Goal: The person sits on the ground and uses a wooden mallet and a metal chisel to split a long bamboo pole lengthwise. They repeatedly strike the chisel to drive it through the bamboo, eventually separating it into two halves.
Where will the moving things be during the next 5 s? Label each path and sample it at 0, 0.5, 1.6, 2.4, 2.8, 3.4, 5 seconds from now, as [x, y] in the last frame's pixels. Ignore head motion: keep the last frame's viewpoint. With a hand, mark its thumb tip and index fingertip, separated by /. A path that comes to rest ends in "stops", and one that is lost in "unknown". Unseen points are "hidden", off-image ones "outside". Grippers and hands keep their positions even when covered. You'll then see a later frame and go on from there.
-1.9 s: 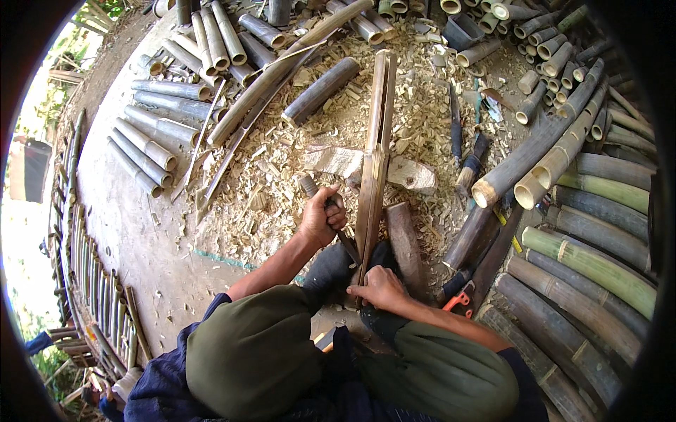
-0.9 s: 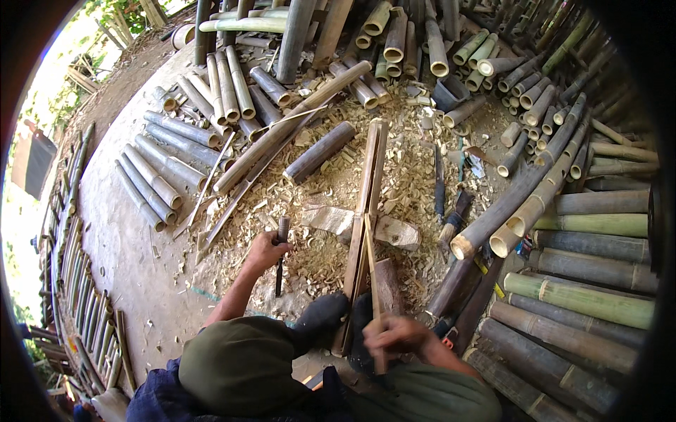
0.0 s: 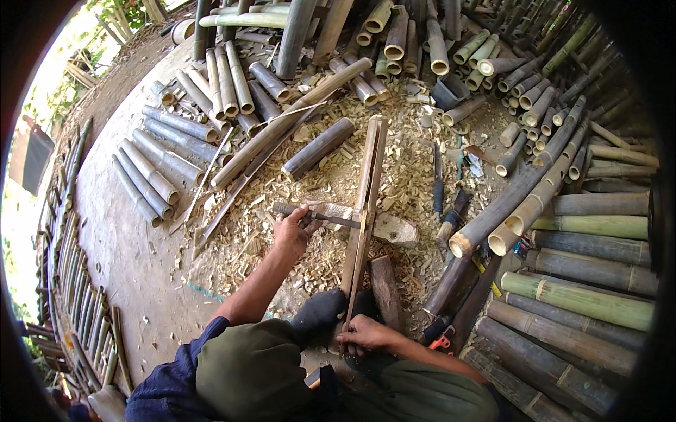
metal chisel: [315, 216] [321, 208] [326, 207] [325, 195] [300, 199] [299, 194] [361, 182]
wooden mallet: [387, 290] [387, 290] [387, 290] [387, 290] [387, 290] [385, 286] [361, 146]
thin bamboo strip: [356, 274] [388, 273] [357, 261] [359, 262] [400, 264] hidden [260, 92]
left hand: [304, 206]/[301, 207] [311, 201]/[306, 200] [315, 195]/[313, 196] [317, 180]/[317, 181] [282, 182]/[283, 186] [272, 176]/[280, 183] [378, 179]/[374, 174]
right hand: [334, 339]/[342, 346] [388, 301]/[383, 324] [336, 324]/[349, 335] [339, 330]/[352, 340] [348, 315]/[350, 327] [380, 305]/[405, 291] [399, 197]/[404, 149]

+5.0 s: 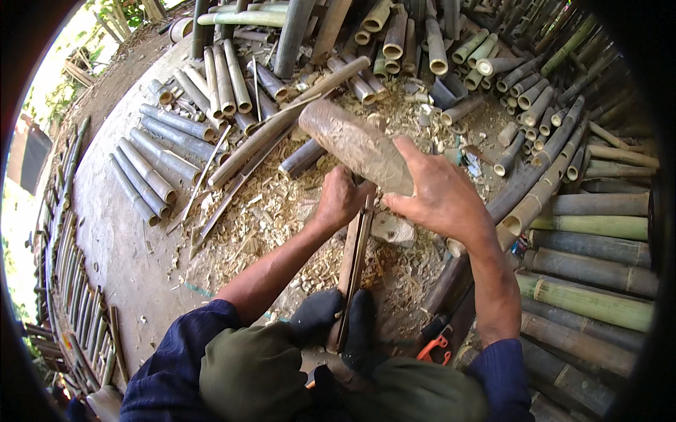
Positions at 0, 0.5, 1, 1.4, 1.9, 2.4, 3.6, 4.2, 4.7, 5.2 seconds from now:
metal chisel: [356, 181] [331, 202] [317, 208] [271, 212] [269, 235] stops
wooden mallet: [357, 146] [361, 168] [496, 295] [474, 283] stops
curved knife with wooden handle: [450, 216] [450, 216] [450, 216] [450, 216] [451, 220] [401, 253] [370, 278] [376, 252] [382, 212] [394, 209]
left hand: [374, 178]/[370, 174] [353, 216]/[355, 201] [323, 203]/[317, 197] [268, 219]/[260, 212] [346, 252]/[337, 243] [356, 278]/[341, 265] [355, 270]/[343, 262] [356, 272]/[343, 266] [356, 269]/[345, 262] [352, 272]/[349, 264]
right hand: [395, 198]/[400, 149] [372, 230]/[393, 182] [479, 292]/[499, 298] [448, 262]/[465, 253] [432, 236]/[449, 234] [402, 255]/[404, 242] [375, 265]/[369, 264] [381, 238]/[375, 239] [388, 198]/[380, 196] [390, 201]/[387, 193]

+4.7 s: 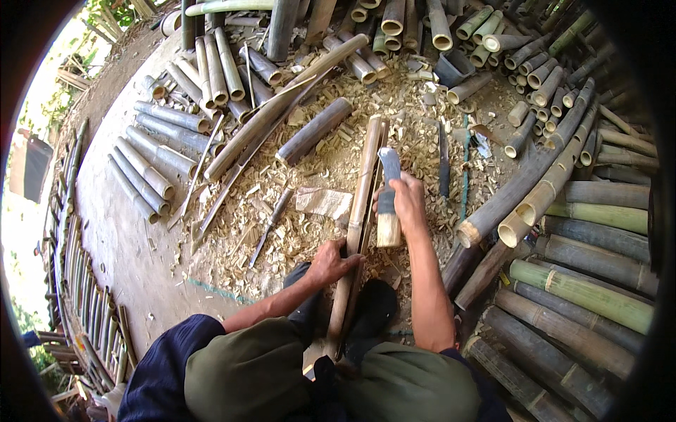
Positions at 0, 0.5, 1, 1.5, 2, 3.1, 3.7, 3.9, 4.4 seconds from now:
long slotted bamboo pole: [357, 228] [360, 227] [357, 233] [356, 233] [356, 232] [356, 230] [357, 230] [369, 191] [326, 183]
curved knife with wooden handle: [389, 198] [400, 195] [379, 280] [371, 280] [371, 259] [380, 222] [411, 232] [447, 261] [489, 278]
left hand: [363, 258]/[351, 251] [359, 262]/[356, 252] [364, 260]/[354, 249] [364, 260]/[349, 250] [363, 257]/[344, 247] [364, 255]/[344, 248] [365, 255]/[353, 237] [378, 195]/[364, 179] [320, 174]/[334, 166]
right hand: [395, 183]/[387, 180] [396, 187]/[394, 177] [372, 286]/[382, 252] [367, 284]/[379, 251] [361, 260]/[375, 237] [370, 224]/[382, 203] [408, 225]/[408, 218] [446, 255]/[446, 243] [489, 276]/[488, 259]

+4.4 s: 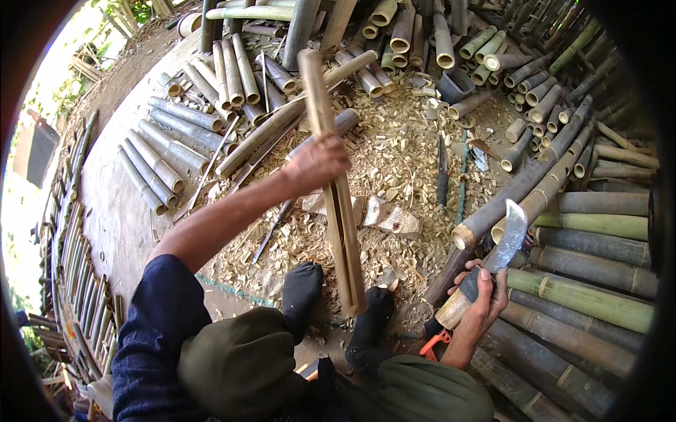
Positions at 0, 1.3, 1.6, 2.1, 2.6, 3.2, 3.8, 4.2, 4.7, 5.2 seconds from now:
long slotted bamboo pole: [335, 185] [362, 223] [365, 226] [364, 225] [364, 223] stops
curved knife with wooden handle: [485, 270] [378, 309] [378, 304] [377, 298] [382, 295] [382, 267] [392, 219] [389, 238] [399, 170] [408, 171]
left hand: [330, 177]/[343, 170] [361, 283]/[351, 269] [361, 286]/[350, 272] [361, 282]/[351, 269] [361, 284]/[351, 270] [361, 283]/[352, 270] [359, 283]/[348, 270] [358, 284]/[348, 272] [357, 284]/[347, 271] [357, 283]/[351, 264]
right hand: [484, 271]/[484, 257] [372, 304]/[371, 289] [370, 296]/[370, 284] [370, 288]/[368, 279] [377, 288]/[374, 276] [377, 259]/[374, 251] [386, 211]/[383, 204] [386, 226]/[383, 217] [395, 163]/[392, 162] [400, 161]/[400, 162]

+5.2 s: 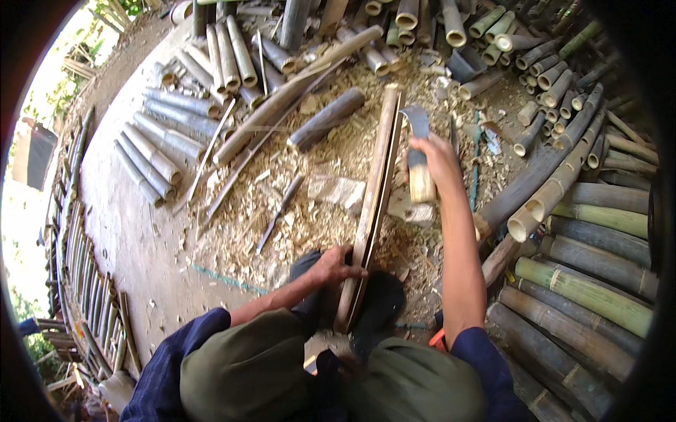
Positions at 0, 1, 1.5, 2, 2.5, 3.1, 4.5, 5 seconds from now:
curved knife with wooden handle: [418, 154] [380, 285] [385, 257] [392, 194] [403, 141] [415, 122] [394, 276] [395, 236]
right hand: [410, 143]/[409, 144] [371, 281]/[385, 254] [375, 255]/[390, 232] [385, 189]/[392, 184] [396, 131]/[401, 131] [406, 115]/[413, 107] [383, 269]/[383, 262] [385, 237]/[390, 235]

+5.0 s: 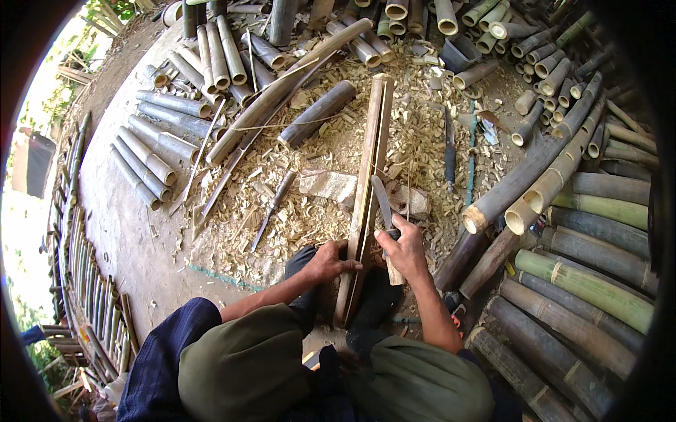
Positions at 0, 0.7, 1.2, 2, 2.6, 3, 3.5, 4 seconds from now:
long slotted bamboo pole: [365, 198] [368, 195] [367, 198] [366, 198] [364, 196] [367, 195] [364, 195] [390, 94]
curved knife with wooden handle: [389, 230] [398, 154] [404, 152] [393, 227] [394, 194] [405, 149] [418, 121] [557, 293]
left hand: [359, 267]/[356, 253] [359, 268]/[357, 250] [364, 268]/[352, 246] [368, 262]/[344, 247] [367, 260]/[342, 247] [369, 263]/[345, 249] [362, 260]/[349, 242] [405, 164]/[369, 74]
right hand: [378, 231]/[383, 229] [390, 156]/[393, 149] [396, 141]/[400, 137] [391, 214]/[386, 206] [390, 180]/[387, 186] [401, 130]/[397, 137] [412, 105]/[411, 116] [575, 291]/[559, 259]

